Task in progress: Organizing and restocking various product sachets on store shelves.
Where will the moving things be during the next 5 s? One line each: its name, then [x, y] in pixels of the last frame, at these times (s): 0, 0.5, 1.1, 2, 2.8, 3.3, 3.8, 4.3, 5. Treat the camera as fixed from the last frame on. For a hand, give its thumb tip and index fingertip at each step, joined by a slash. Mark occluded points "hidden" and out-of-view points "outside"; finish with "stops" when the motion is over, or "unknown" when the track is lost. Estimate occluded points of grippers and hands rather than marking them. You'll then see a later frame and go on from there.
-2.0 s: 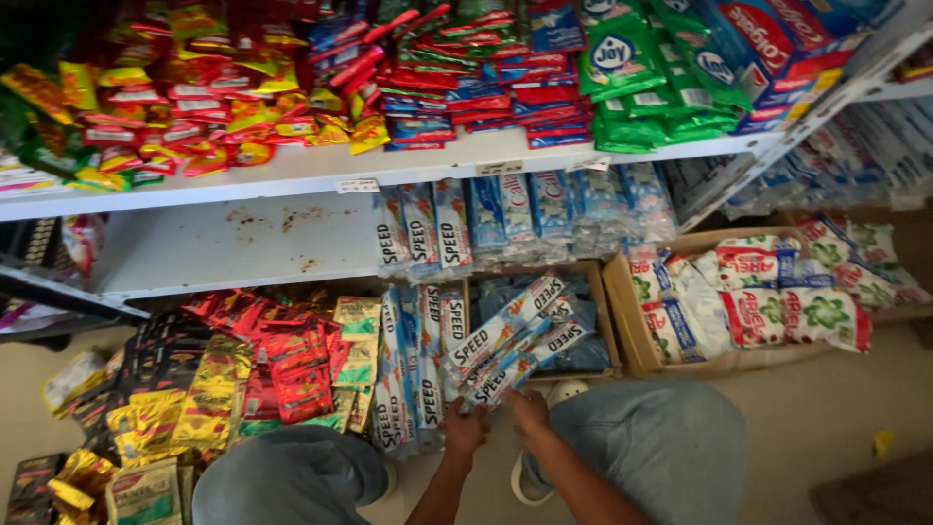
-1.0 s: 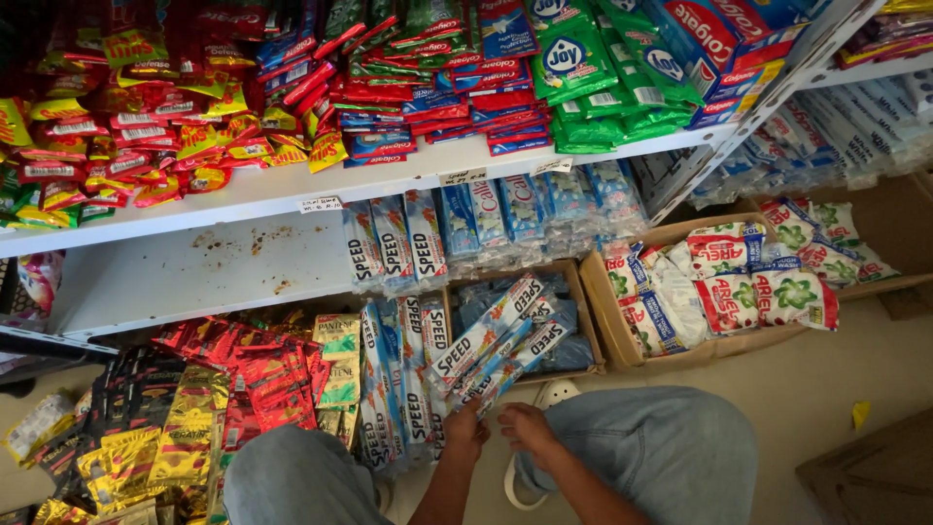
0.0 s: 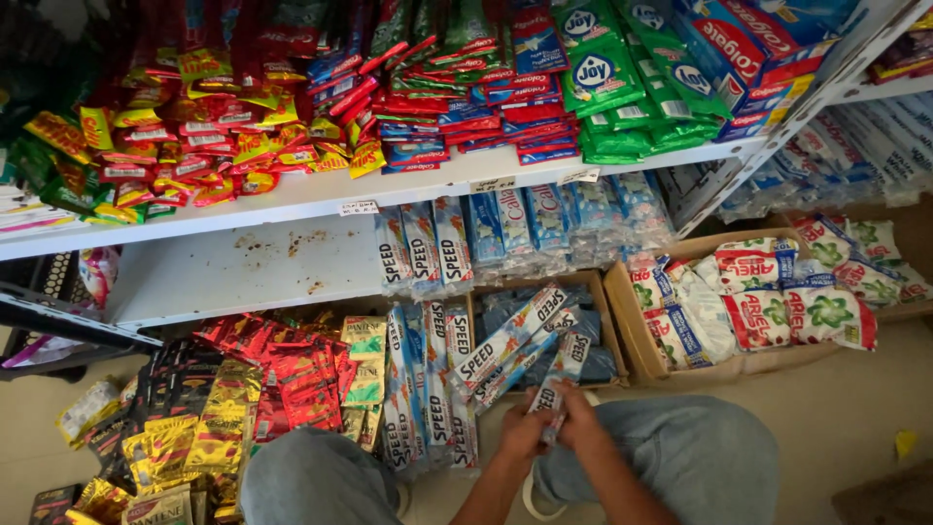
Speed detergent bar pack: [560, 379] [563, 400] [525, 389] [478, 336] [455, 244] [458, 248] [464, 257] stops
left hand: [551, 413]/[550, 413] [554, 420]/[554, 411] [519, 458]/[524, 451] [476, 414]/[474, 399] [458, 264]/[457, 263] [453, 267]/[443, 265] [462, 207]/[447, 202] [474, 188]/[457, 181] [462, 201]/[445, 192]
right hand: [554, 382]/[552, 381] [591, 354]/[567, 352] [539, 334]/[530, 328] [488, 289]/[492, 270] [476, 271]/[476, 266] [488, 285]/[483, 272] [488, 283]/[487, 275] [495, 283]/[490, 284] [486, 288]/[481, 286]

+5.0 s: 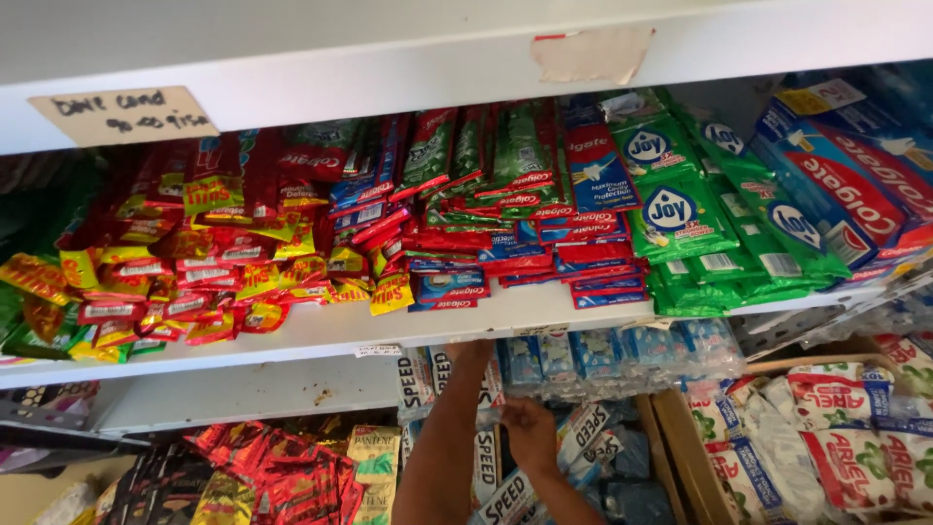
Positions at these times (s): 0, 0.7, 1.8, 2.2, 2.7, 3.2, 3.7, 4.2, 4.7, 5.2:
Speed detergent bar pack: [566, 446] [566, 446] [544, 473] [554, 466] [546, 470] [541, 494] outside outside outside [418, 478]
left hand: [492, 311]/[474, 297] [440, 504]/[432, 493] outside/[482, 522] outside/[489, 486] [512, 516]/[498, 505] outside outside outside outside outside
right hand: [514, 405]/[508, 401] [545, 486]/[537, 490] [543, 500]/[529, 503] [552, 502]/[527, 510] [546, 508]/[527, 507] [535, 515]/[524, 516] outside outside outside outside/[464, 509]

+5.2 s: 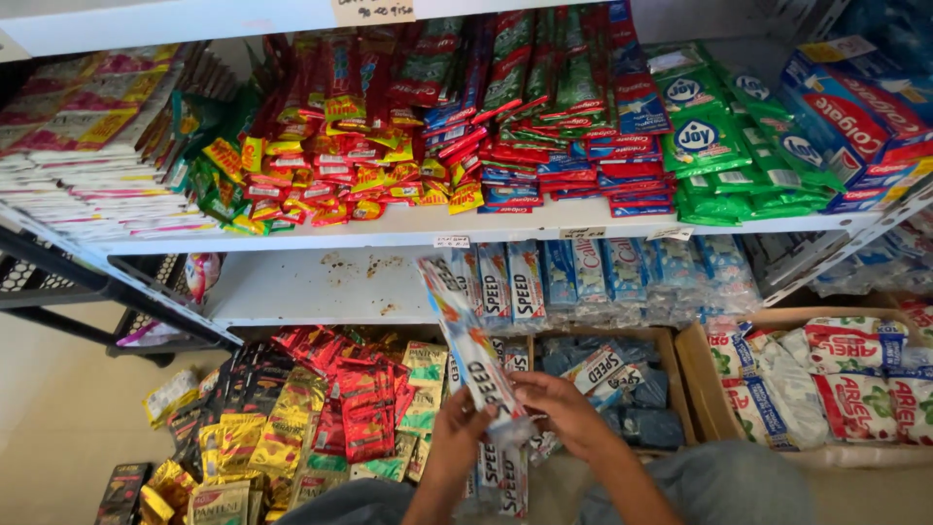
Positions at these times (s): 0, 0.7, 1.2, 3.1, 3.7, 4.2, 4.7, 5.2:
Speed detergent bar pack: [471, 347] [493, 279] stops
Speed detergent bar pack: [586, 373] [586, 373] [586, 373] [586, 373] [586, 373] [586, 373] [581, 351] [585, 351]
left hand: [494, 407]/[493, 388] [496, 299]/[494, 290] [491, 299]/[482, 296] [473, 449]/[466, 447] [472, 453]/[464, 451] [493, 424]/[483, 414] [544, 412]/[531, 377] [537, 403]/[527, 397]
right hand: [520, 392]/[506, 377] [511, 314]/[507, 313] [507, 319]/[507, 306] unknown

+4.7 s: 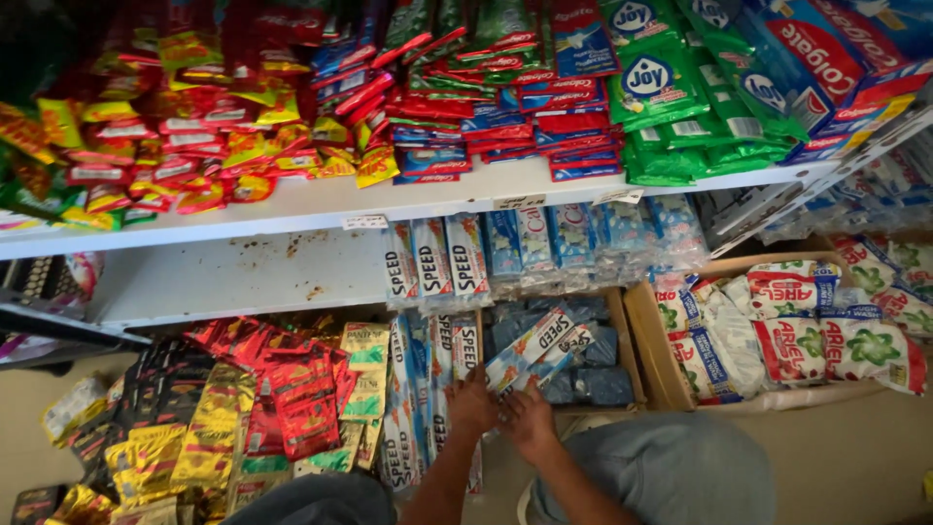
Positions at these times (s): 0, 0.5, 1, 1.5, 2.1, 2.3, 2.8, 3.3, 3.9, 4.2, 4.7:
Speed detergent bar pack: [526, 349] [524, 354] [522, 368] [503, 423] [459, 425] [411, 419] [390, 325] [410, 298] [407, 279] stops
left hand: [494, 399]/[478, 362] [486, 389]/[475, 383] [487, 390]/[478, 389] [485, 456]/[494, 442] [473, 458]/[475, 448] [433, 447]/[433, 432] [413, 380]/[412, 366] [417, 292]/[421, 287] [394, 244]/[390, 240] stops
right hand: [534, 380]/[510, 389] [534, 384]/[514, 397] [526, 390]/[509, 399] [510, 410]/[502, 408] [468, 435]/[460, 418] [444, 449]/[441, 430] [429, 417]/[426, 396] [428, 340]/[426, 325] [424, 314]/[425, 307] [423, 313]/[426, 302] [427, 308]/[431, 309]

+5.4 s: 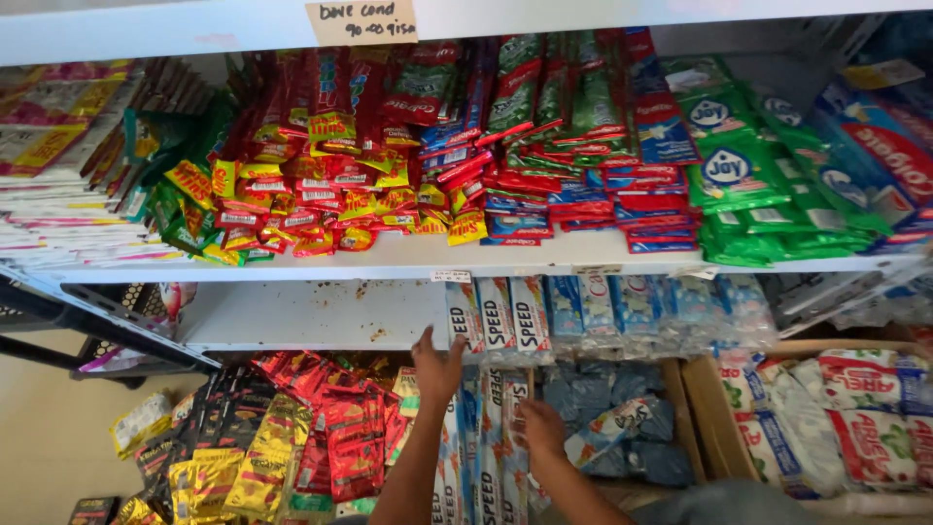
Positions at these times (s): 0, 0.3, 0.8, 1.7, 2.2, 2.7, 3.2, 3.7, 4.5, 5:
Speed detergent bar pack: [606, 432] [606, 432] [606, 432] [585, 451] [587, 449] [590, 456] [538, 452] [455, 441] [531, 321] [525, 323]
left hand: [463, 340]/[428, 326] [439, 424]/[427, 438] [479, 481]/[461, 478] [543, 490]/[529, 476] [541, 474]/[524, 469] [552, 490]/[543, 480] [549, 519]/[551, 512] [517, 505]/[511, 496] [532, 347]/[520, 358] [524, 338]/[517, 333]
right hand: [524, 405]/[521, 403] [525, 465]/[530, 481] [551, 493]/[551, 508] [570, 507]/[568, 490] [556, 502]/[557, 483] [574, 499]/[562, 498] [552, 511]/[548, 506] [517, 491]/[516, 469] [542, 355]/[540, 347] [557, 335]/[548, 334]

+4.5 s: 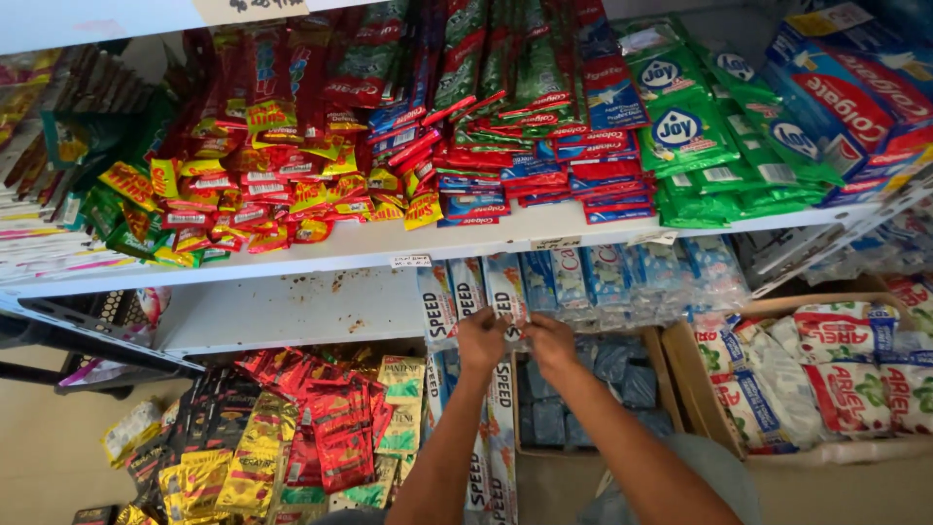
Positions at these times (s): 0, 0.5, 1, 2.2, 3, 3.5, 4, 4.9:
Speed detergent bar pack: [503, 430] [503, 430] [503, 430] [503, 430] [497, 439] [497, 437] [500, 437] [468, 363]
left hand: [507, 317]/[496, 329] [500, 309]/[492, 305] [502, 316]/[492, 312] [476, 477]/[470, 474] outside [517, 507]/outside [499, 464]/[504, 473] [487, 434]/[493, 423]
right hand: [519, 324]/[517, 317] [533, 303]/[523, 303] [539, 300]/[528, 300] [517, 459]/[507, 489] [512, 485]/[507, 500] [513, 492]/[512, 511] [513, 446]/[509, 458] [503, 422]/[494, 409]

